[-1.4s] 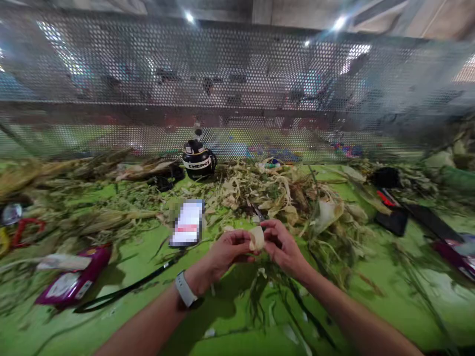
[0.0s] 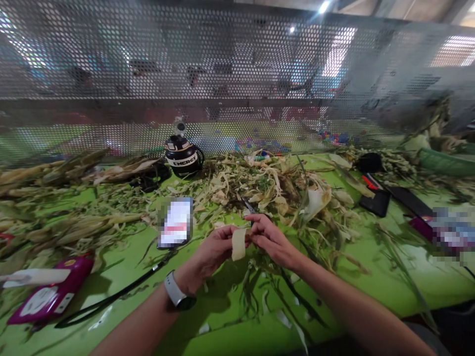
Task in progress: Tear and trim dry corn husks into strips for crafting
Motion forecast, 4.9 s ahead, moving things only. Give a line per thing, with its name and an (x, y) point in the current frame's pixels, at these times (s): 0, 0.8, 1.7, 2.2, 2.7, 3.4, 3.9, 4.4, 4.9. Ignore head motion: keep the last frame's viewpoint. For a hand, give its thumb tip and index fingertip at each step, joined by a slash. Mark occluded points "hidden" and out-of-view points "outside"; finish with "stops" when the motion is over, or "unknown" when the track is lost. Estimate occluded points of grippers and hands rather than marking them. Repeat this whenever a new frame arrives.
pale corn husk strip: (239, 243) (241, 243) (240, 244) (231, 236) (237, 235) (242, 237) (239, 235) (240, 232) (251, 222)
right hand: (250, 237)/(245, 221) (256, 239)/(243, 223) (255, 238)/(244, 226) (250, 239)/(245, 232) (248, 238)/(248, 234) (250, 237)/(248, 236) (251, 235)/(250, 234) (250, 234)/(249, 235) (252, 231)/(254, 233)

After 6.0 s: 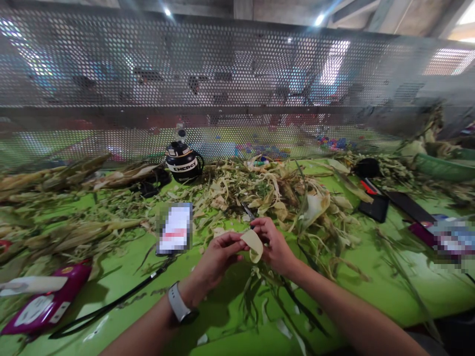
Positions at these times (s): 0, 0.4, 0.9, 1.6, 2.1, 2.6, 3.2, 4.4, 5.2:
pale corn husk strip: (253, 244) (246, 243) (251, 245) (250, 252) (247, 250) (246, 244) (248, 230) (244, 239) (238, 233)
right hand: (247, 246)/(251, 228) (250, 243)/(249, 223) (251, 244)/(248, 220) (252, 246)/(247, 222) (257, 242)/(249, 223) (252, 241)/(247, 241) (255, 240)/(252, 239) (254, 241)/(251, 233) (250, 240)/(249, 241)

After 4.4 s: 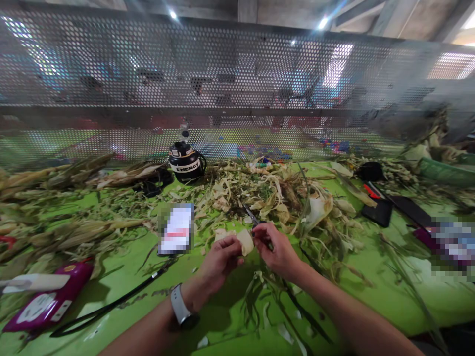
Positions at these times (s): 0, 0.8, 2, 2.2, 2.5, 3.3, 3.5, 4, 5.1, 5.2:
pale corn husk strip: (246, 241) (240, 235) (249, 232) (245, 230) (245, 239) (254, 236) (253, 232) (250, 234) (243, 241) (243, 241)
left hand: (247, 246)/(243, 247) (244, 246)/(244, 244) (250, 243)/(248, 246) (246, 243)/(245, 245) (246, 245)/(246, 245) (252, 247)/(254, 251) (252, 244)/(251, 247) (245, 244)/(245, 244) (251, 246)/(251, 242) (252, 247)/(251, 243)

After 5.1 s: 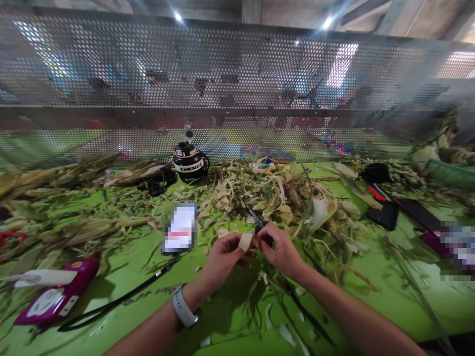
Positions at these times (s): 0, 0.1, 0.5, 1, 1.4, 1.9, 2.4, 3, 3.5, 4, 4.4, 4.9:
pale corn husk strip: (246, 241) (246, 241) (243, 238) (243, 239) (247, 238) (250, 241) (246, 238) (250, 242) (247, 237) (252, 238) (253, 235) (252, 238)
right hand: (256, 240)/(258, 243) (256, 241)/(259, 245) (256, 241)/(256, 240) (256, 243)/(255, 245) (258, 240)/(257, 242) (258, 242)/(257, 232) (257, 244)/(252, 244) (256, 242)/(257, 239) (258, 243)/(256, 235) (256, 243)/(257, 246) (256, 242)/(256, 231) (257, 242)/(257, 231)

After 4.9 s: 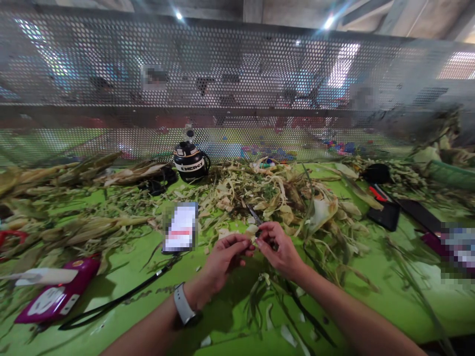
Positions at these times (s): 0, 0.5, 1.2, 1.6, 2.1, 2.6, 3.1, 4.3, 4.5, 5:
left hand: (250, 244)/(248, 242) (248, 243)/(249, 243) (250, 242)/(249, 246) (249, 243)/(249, 245) (256, 246)/(257, 249) (248, 241)/(248, 241) (248, 243)/(248, 245) (254, 247)/(254, 248) (253, 244)/(251, 244) (252, 244)/(252, 244)
right hand: (258, 242)/(258, 231) (257, 241)/(256, 244) (255, 245)/(256, 239) (255, 243)/(255, 244) (256, 241)/(259, 244) (255, 242)/(252, 240) (253, 245)/(253, 244) (258, 245)/(257, 234) stops

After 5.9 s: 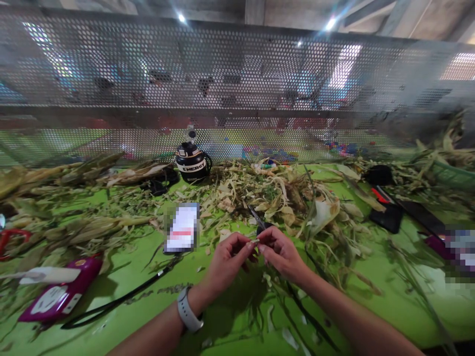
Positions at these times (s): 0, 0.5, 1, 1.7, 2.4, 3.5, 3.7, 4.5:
pale corn husk strip: (256, 242) (257, 245) (256, 244) (253, 245) (256, 245) (253, 238) (251, 238) (250, 234)
left hand: (255, 245)/(252, 249) (258, 247)/(255, 252) (255, 244)/(253, 246) (253, 243)/(251, 247) (256, 246)/(256, 256) (252, 244)/(255, 241) (250, 241)/(253, 240) (250, 236)/(247, 242)
right hand: (259, 248)/(258, 243) (260, 246)/(260, 245) (261, 246)/(260, 240) (257, 246)/(254, 247) (258, 241)/(265, 254) (254, 242)/(253, 252) (250, 246)/(251, 257) (268, 237)/(271, 232)

